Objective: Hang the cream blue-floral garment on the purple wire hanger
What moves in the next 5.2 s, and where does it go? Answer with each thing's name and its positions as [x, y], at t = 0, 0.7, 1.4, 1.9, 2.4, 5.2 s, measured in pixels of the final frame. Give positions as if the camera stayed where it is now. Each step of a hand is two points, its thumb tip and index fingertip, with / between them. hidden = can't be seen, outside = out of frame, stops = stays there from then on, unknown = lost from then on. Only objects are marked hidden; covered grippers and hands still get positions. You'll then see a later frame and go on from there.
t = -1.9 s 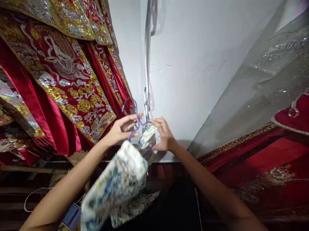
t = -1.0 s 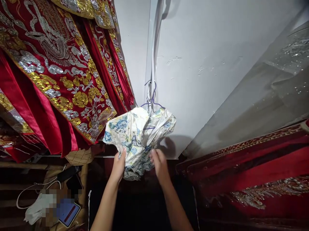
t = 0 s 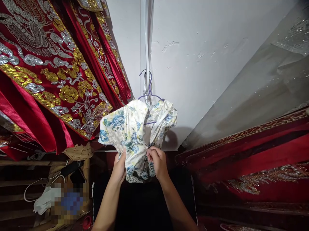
cream blue-floral garment: [138, 140] [147, 131] [143, 137] [152, 132] [148, 160] [135, 154]
purple wire hanger: [149, 106] [149, 106] [149, 106] [149, 106] [149, 106] [125, 122]
left hand: [124, 148]/[125, 147] [147, 155]/[148, 157] [140, 106]/[141, 107] [128, 135]/[128, 140] [148, 133]/[150, 132] [118, 107]/[119, 106]
right hand: [150, 150]/[149, 158] [158, 119]/[160, 125] [154, 119]/[152, 124] [158, 137]/[156, 145] unknown

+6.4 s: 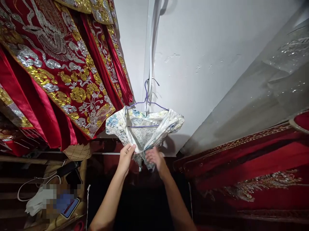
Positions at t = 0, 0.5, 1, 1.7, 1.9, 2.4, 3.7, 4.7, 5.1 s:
cream blue-floral garment: [144, 133] [138, 138] [154, 136] [148, 139] [145, 139] [140, 135] [139, 154] [143, 150] [153, 145]
purple wire hanger: [145, 112] [145, 112] [145, 112] [145, 112] [145, 112] [145, 112] [145, 112] [152, 117] [148, 113]
left hand: [136, 146]/[138, 147] [136, 153]/[139, 154] [147, 160]/[147, 161] [143, 138]/[147, 135] [146, 116]/[148, 116] [112, 132]/[112, 135] [119, 147]/[116, 151] [125, 118]/[129, 115] [122, 110]/[122, 108]

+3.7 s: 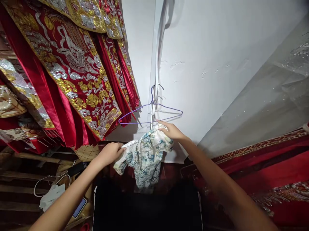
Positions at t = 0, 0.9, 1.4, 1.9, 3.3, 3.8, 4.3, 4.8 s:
cream blue-floral garment: [146, 156] [149, 151] [159, 146] [161, 148] [153, 144] [146, 142] [143, 137] [157, 139]
purple wire hanger: [152, 112] [158, 119] [154, 115] [153, 113] [164, 108] [154, 114] stops
left hand: [126, 148]/[123, 152] [133, 120]/[137, 117] [130, 113]/[130, 111] [129, 116]/[131, 113] [127, 134]/[133, 136] [133, 148]/[137, 147] [143, 158]/[139, 152] [153, 156]/[152, 158]
right hand: [161, 128]/[157, 121] [170, 140]/[163, 134] [188, 129]/[188, 129] [206, 123]/[182, 122] [168, 124]/[179, 101] [156, 148]/[154, 153] [149, 154]/[148, 162] [158, 111]/[156, 116]

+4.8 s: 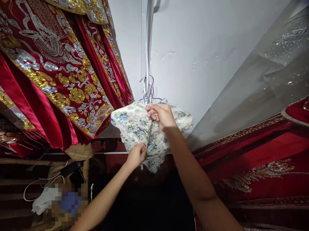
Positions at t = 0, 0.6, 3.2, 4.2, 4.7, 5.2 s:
cream blue-floral garment: [150, 133] [145, 131] [133, 141] [165, 138] [125, 173] [133, 156]
purple wire hanger: [150, 104] [150, 104] [151, 112] [155, 101] [128, 132] [122, 126]
left hand: [146, 150]/[146, 152] [129, 106]/[131, 107] [116, 115]/[120, 115] [126, 105]/[125, 98] [128, 148]/[135, 145] [117, 117]/[119, 115]
right hand: [149, 105]/[147, 111] [147, 123]/[146, 128] [151, 133]/[149, 134] [182, 104]/[174, 107] [143, 144]/[141, 137] [161, 125]/[160, 131]

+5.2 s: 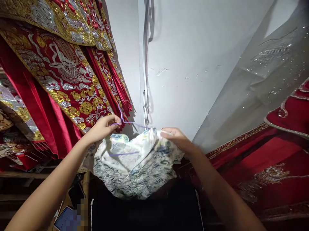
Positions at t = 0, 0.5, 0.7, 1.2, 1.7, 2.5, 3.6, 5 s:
cream blue-floral garment: [135, 164] [149, 149] [151, 145] [141, 137] [144, 140] [145, 143] [148, 168] [140, 152]
purple wire hanger: [124, 135] [143, 118] [143, 118] [143, 118] [143, 118] [143, 118] [143, 118] [150, 120]
left hand: [120, 127]/[121, 125] [130, 138]/[122, 132] [140, 140]/[137, 140] [143, 159]/[141, 161] [146, 163]/[147, 165] [146, 123]/[147, 122] [150, 149]/[152, 143] [124, 124]/[127, 120]
right hand: [159, 133]/[159, 139] [180, 120]/[174, 124] [180, 124]/[173, 126] [144, 158]/[145, 165] [145, 157]/[145, 167] [147, 122]/[146, 130] [144, 157]/[139, 153] [158, 140]/[154, 134]

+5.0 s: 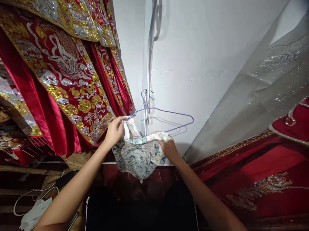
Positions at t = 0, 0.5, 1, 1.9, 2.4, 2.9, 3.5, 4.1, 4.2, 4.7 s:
cream blue-floral garment: [139, 153] [154, 147] [148, 151] [147, 184] [128, 187] [149, 143] [140, 145] [133, 148] [133, 147] [143, 140]
purple wire hanger: [151, 121] [145, 115] [144, 114] [137, 148] [134, 154] [160, 114] [145, 119] stops
left hand: [124, 123]/[128, 119] [117, 118]/[118, 111] [118, 121]/[120, 118] [143, 138]/[145, 146] [145, 142]/[156, 141] [107, 133]/[120, 133] [126, 154]/[126, 150] [126, 164]/[128, 155] [129, 164]/[131, 157] [131, 161]/[128, 157]
right hand: [158, 141]/[154, 135] [182, 129]/[182, 129] [177, 129]/[171, 128] [150, 162]/[152, 133] [142, 151]/[146, 130] [163, 123]/[175, 105] [152, 150]/[150, 150] [139, 161]/[138, 162] [138, 163]/[137, 160] [148, 163]/[150, 171]

